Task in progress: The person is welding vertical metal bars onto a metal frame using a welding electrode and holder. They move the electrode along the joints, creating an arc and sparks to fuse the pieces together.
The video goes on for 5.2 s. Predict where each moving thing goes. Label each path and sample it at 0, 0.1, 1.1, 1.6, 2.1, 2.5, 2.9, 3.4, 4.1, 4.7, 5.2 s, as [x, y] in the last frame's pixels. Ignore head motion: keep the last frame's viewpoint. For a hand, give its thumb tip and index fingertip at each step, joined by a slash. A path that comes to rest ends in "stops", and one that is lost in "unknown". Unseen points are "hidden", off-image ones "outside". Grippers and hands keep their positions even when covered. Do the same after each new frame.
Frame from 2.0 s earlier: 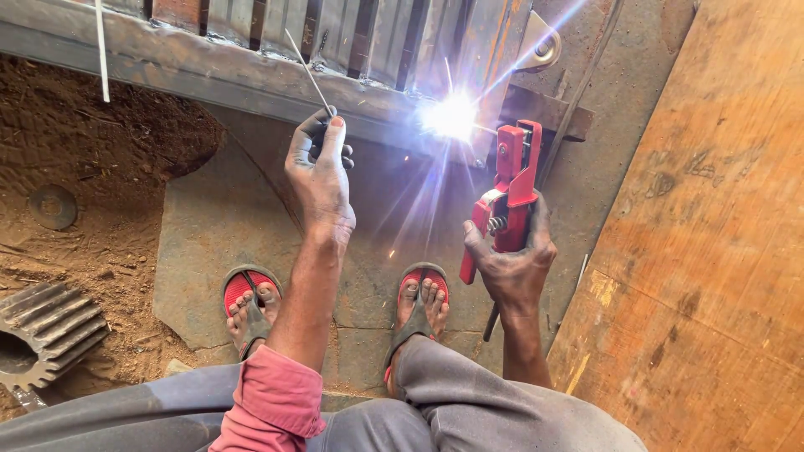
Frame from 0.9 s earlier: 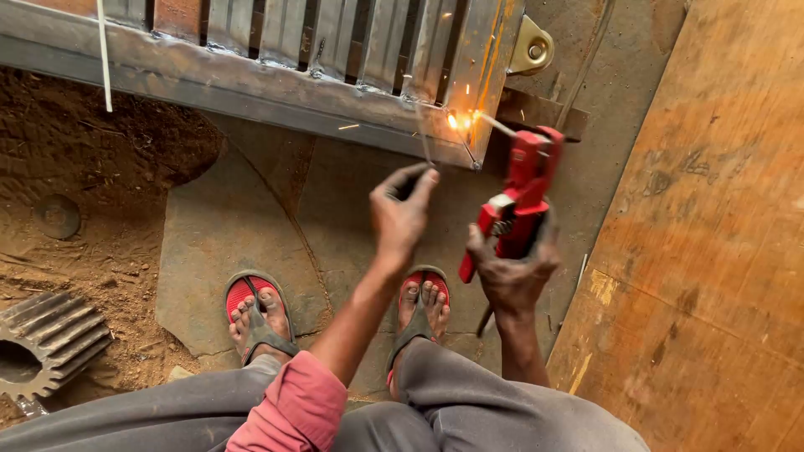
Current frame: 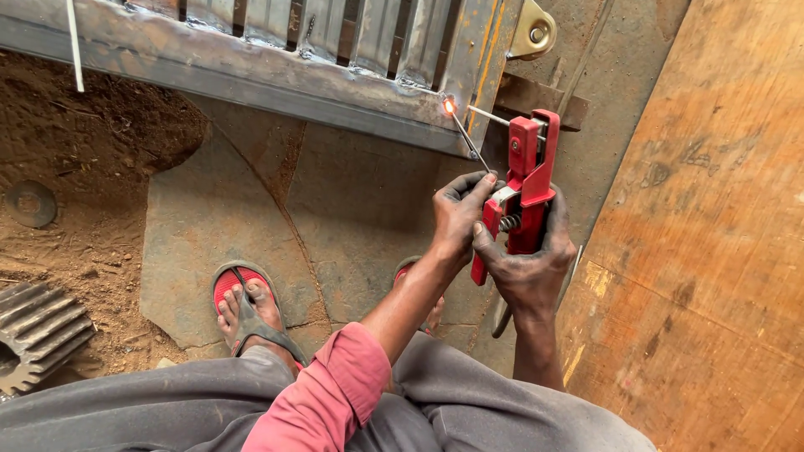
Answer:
red electrode holder: [524, 192] [519, 190] [510, 182] stops
left hand: [490, 176]/[494, 175] [492, 176]/[496, 174] [475, 199]/[493, 170] [480, 187]/[493, 172] [482, 182]/[496, 172] stops
right hand: [477, 225]/[536, 181] [475, 224]/[533, 179] [468, 214]/[507, 167] [465, 218]/[503, 175] [466, 215]/[510, 173] stops

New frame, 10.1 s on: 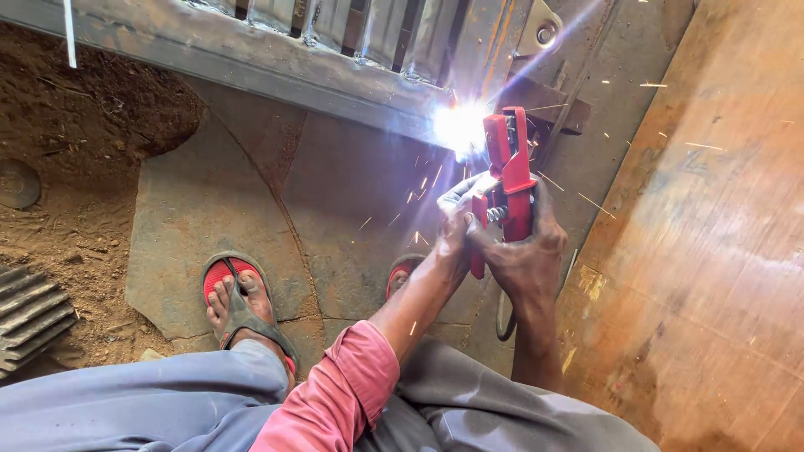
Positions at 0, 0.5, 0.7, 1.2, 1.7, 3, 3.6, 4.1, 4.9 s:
red electrode holder: [506, 187] [507, 190] [506, 189] [506, 190] [507, 190] [556, 200] [617, 239] [527, 206] [513, 195]
thin metal filler rod: [481, 156] [481, 156] [481, 155] [480, 156] [480, 155] [482, 153] [499, 160] [481, 154] [481, 167]
left hand: [489, 179]/[500, 172] [483, 180]/[498, 173] [485, 182]/[498, 175] [487, 181]/[500, 171] [482, 181]/[496, 174] [493, 174]/[497, 173] [446, 169]/[415, 136] [491, 181]/[494, 180] [489, 194]/[494, 181]
right hand: [469, 218]/[513, 176] [469, 220]/[509, 177] [468, 218]/[510, 178] [469, 220]/[509, 175] [468, 221]/[511, 178] [507, 227]/[549, 202] [565, 256]/[612, 240] [491, 232]/[542, 197] [474, 219]/[523, 182]

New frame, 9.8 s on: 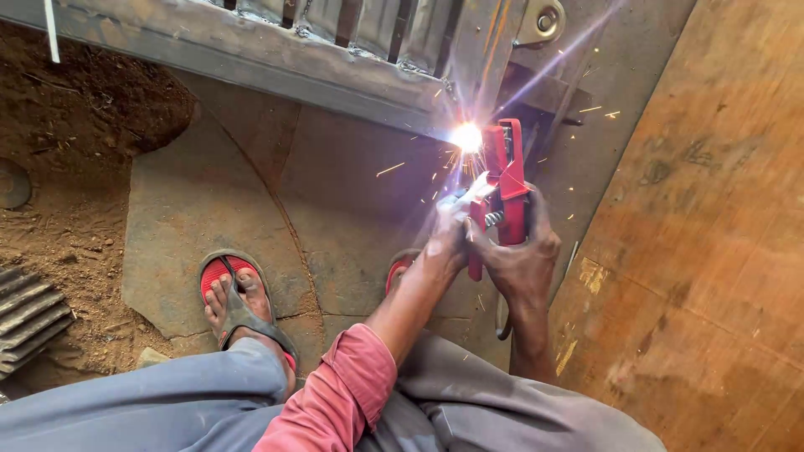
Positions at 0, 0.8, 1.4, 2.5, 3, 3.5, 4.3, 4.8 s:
left hand: [485, 190]/[494, 175] [476, 185]/[490, 174] [476, 181]/[490, 175] [473, 175]/[488, 174] [467, 175]/[476, 182] [473, 176]/[487, 174] [460, 175]/[476, 174] [457, 169]/[460, 179]
right hand: [469, 221]/[514, 184] [469, 222]/[512, 183] [468, 223]/[510, 185] [466, 221]/[511, 187] [468, 220]/[511, 188] [471, 221]/[510, 187] [464, 225]/[499, 194] [469, 219]/[506, 193]

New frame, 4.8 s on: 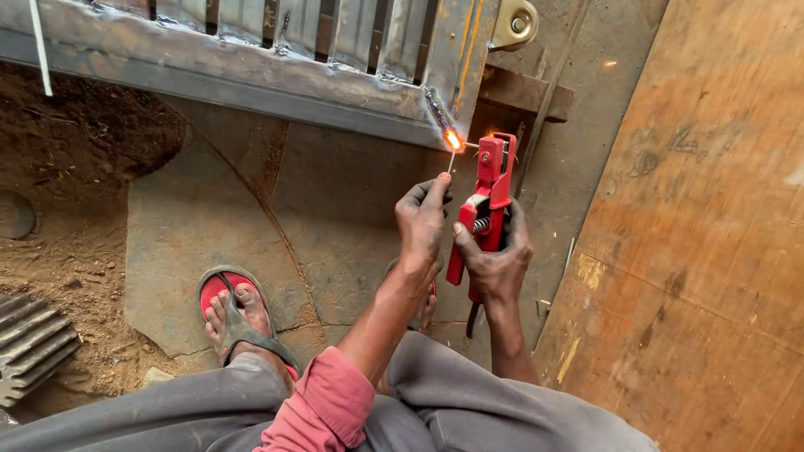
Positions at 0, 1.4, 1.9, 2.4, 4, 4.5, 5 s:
red electrode holder: [487, 206] [484, 203] [485, 203] [477, 198] [580, 221] [484, 182] [441, 151]
left hand: [443, 177]/[449, 186] [240, 122]/[216, 116] unknown
right hand: [457, 226]/[493, 197] [453, 226]/[488, 194] [453, 223]/[491, 195] [445, 220]/[481, 192] [542, 267]/[602, 225] [476, 189]/[471, 176] [419, 148]/[431, 139]

